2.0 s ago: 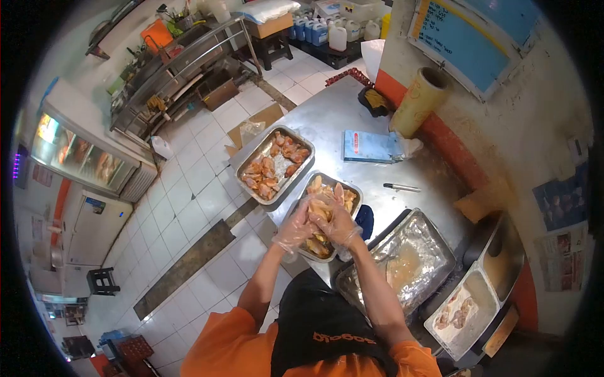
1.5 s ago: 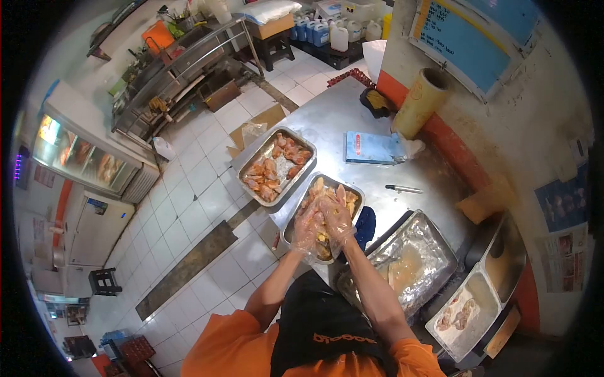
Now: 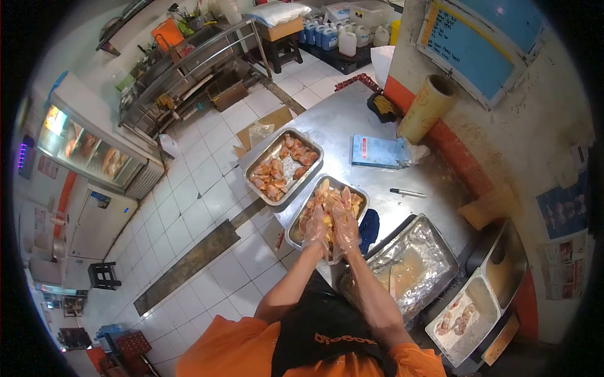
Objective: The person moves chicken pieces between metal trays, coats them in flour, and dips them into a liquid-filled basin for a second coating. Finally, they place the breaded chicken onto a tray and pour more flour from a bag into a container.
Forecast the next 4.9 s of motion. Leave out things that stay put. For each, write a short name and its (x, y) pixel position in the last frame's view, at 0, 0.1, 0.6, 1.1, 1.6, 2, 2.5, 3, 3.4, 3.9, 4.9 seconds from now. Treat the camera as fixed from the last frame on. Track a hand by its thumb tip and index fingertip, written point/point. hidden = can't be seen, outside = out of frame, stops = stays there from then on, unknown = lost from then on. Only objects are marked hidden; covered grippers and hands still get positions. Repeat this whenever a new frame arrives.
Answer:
left hand: (316, 206)/(325, 212) (317, 202)/(323, 209) (314, 206)/(320, 205) (314, 209)/(322, 211) (313, 202)/(325, 205) (323, 209)/(316, 198) (326, 203)/(326, 194) (324, 203)/(329, 199) (339, 210)/(331, 201) (320, 206)/(320, 198) (331, 242)/(328, 217)
right hand: (336, 208)/(337, 200) (337, 208)/(340, 199) (324, 208)/(329, 201) (332, 206)/(333, 201) (344, 194)/(336, 197) (336, 216)/(344, 193) (331, 218)/(335, 196) (351, 206)/(346, 202) (344, 203)/(342, 199) (346, 203)/(346, 192) (339, 231)/(342, 209)

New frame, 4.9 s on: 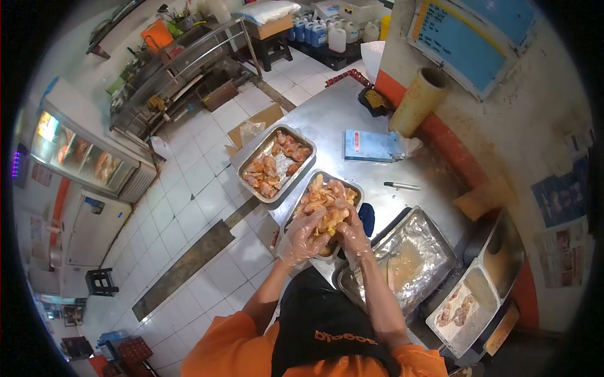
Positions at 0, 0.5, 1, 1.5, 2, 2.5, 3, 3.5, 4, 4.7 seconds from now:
marinated raw chicken pieces: (329, 216) (331, 212) (329, 199) (326, 212) (325, 205) (322, 212) (326, 215) (322, 206) stops
left hand: (327, 237)/(323, 212) (335, 233)/(334, 199) (319, 199)/(316, 196) (317, 207)/(318, 200) (317, 206)/(317, 207) (321, 224)/(312, 202) (318, 216)/(316, 194) (300, 242)/(292, 234) (283, 226)/(278, 214) (277, 227)/(264, 214)
right hand: (335, 225)/(337, 203) (332, 226)/(336, 194) (318, 222)/(315, 205) (339, 199)/(331, 186) (321, 216)/(325, 200) (335, 207)/(330, 195) (350, 202)/(344, 187) (357, 231)/(366, 218) (360, 224)/(363, 218) (366, 261)/(378, 241)

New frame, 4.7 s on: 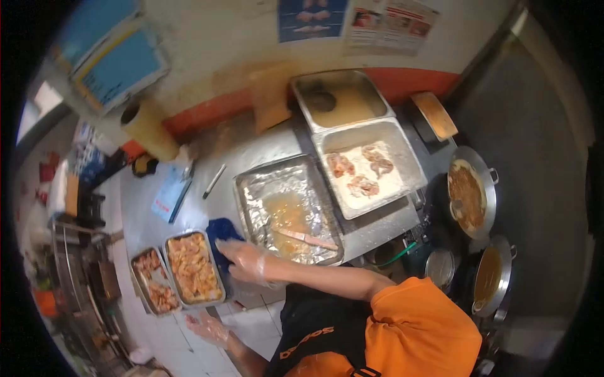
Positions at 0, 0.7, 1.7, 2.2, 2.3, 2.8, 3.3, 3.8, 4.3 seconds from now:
handful of floured chicken pieces: (361, 171) (361, 171) (359, 182) (349, 179) (344, 175) (353, 177) (355, 189) (344, 172) (342, 163)
left hand: (198, 313)/(187, 316) (363, 182)/(355, 177) (349, 163)/(343, 167) (338, 162)/(336, 167) (339, 156)/(338, 162) (345, 164)/(342, 169) (347, 171)/(342, 179) (338, 158)/(339, 166) (338, 151)/(334, 159)
right hand: (236, 266)/(224, 247) (368, 178)/(366, 168) (375, 167)/(369, 158) (354, 177)/(345, 151) (346, 187)/(335, 162) (368, 180)/(356, 154) (369, 197)/(358, 171) (355, 181)/(347, 155) (352, 182)/(337, 157)

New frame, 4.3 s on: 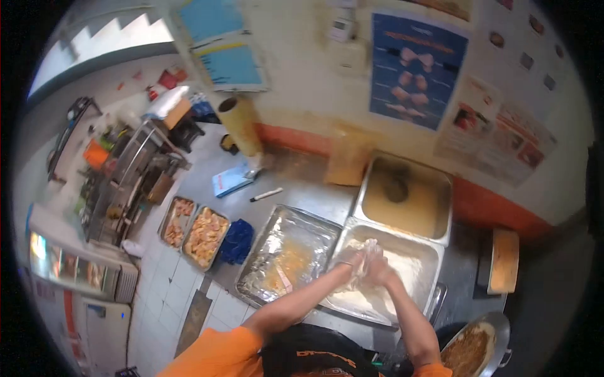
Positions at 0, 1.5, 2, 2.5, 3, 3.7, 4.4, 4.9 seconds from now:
handful of floured chicken pieces: (368, 256) (374, 273) (373, 265) (371, 266) (369, 264) (380, 260) (380, 268) (391, 261)
left hand: (368, 244)/(366, 248) (373, 254)/(370, 255) (367, 260)/(368, 262) (368, 254)/(368, 259) (351, 250)/(357, 242) (358, 258)/(369, 244) (368, 272)/(371, 269) (380, 269)/(383, 260)
right hand: (359, 278)/(365, 249) (371, 271)/(373, 256) (371, 285)/(376, 261) (376, 275)/(376, 252) (388, 275)/(391, 266) (382, 267)/(387, 258) (388, 276)/(389, 260) (398, 269)/(401, 255)

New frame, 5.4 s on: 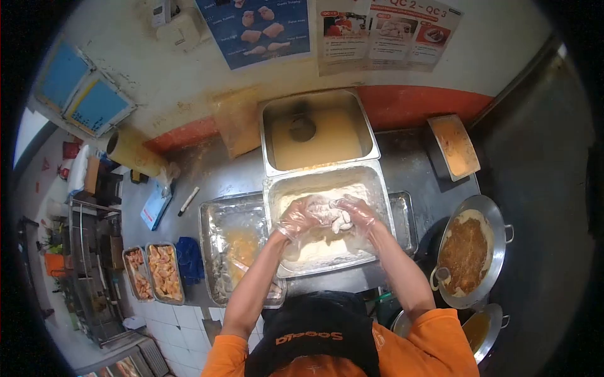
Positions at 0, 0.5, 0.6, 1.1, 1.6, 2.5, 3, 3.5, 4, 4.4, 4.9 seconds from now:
handful of floured chicken pieces: (329, 212) (339, 207) (339, 205) (337, 204) (332, 205) (336, 206) (341, 197) (323, 148) (319, 148) (316, 154) (316, 156)
left hand: (326, 220)/(328, 203) (318, 231)/(320, 223) (318, 226)/(319, 220) (305, 224)/(307, 219) (321, 236)/(322, 234) (323, 202)/(333, 184) (318, 218)/(321, 197) (291, 179)/(291, 151) (303, 165)/(299, 156) (303, 159)/(295, 148) (302, 160)/(298, 160)
right hand: (336, 205)/(336, 201) (346, 210)/(351, 198) (345, 209)/(349, 195) (358, 210)/(355, 196) (337, 215)/(333, 197) (344, 219)/(348, 203) (353, 203)/(359, 185) (356, 152)/(358, 137) (331, 156)/(335, 148) (332, 162)/(332, 157) (334, 163)/(332, 162)

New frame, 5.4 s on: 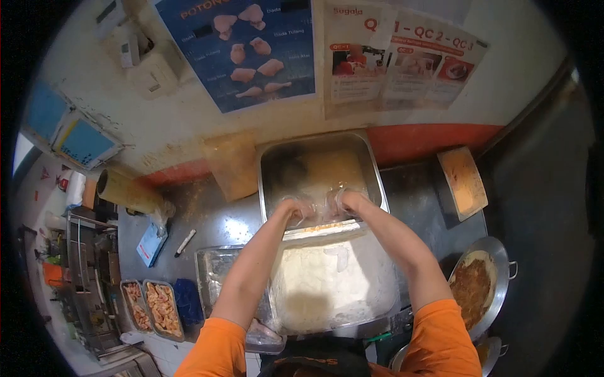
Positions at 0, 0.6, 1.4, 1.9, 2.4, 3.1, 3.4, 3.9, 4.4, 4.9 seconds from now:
handful of floured chicken pieces: (322, 206) (322, 207) (322, 206) (312, 277) stops
left hand: (315, 216)/(309, 216) (311, 217)/(310, 217) (323, 219)/(317, 212) (298, 281)/(292, 263) (295, 284)/(293, 268) (298, 283)/(301, 268) (301, 279)/(304, 268) (303, 278)/(298, 268) stops
right hand: (331, 219)/(332, 207) (334, 217)/(334, 215) (329, 221)/(331, 211) (325, 270)/(322, 250) (345, 268)/(347, 257) (337, 202)/(337, 196) (309, 212)/(309, 209) (318, 201)/(316, 195) (340, 187)/(342, 182) (335, 190)/(330, 184)

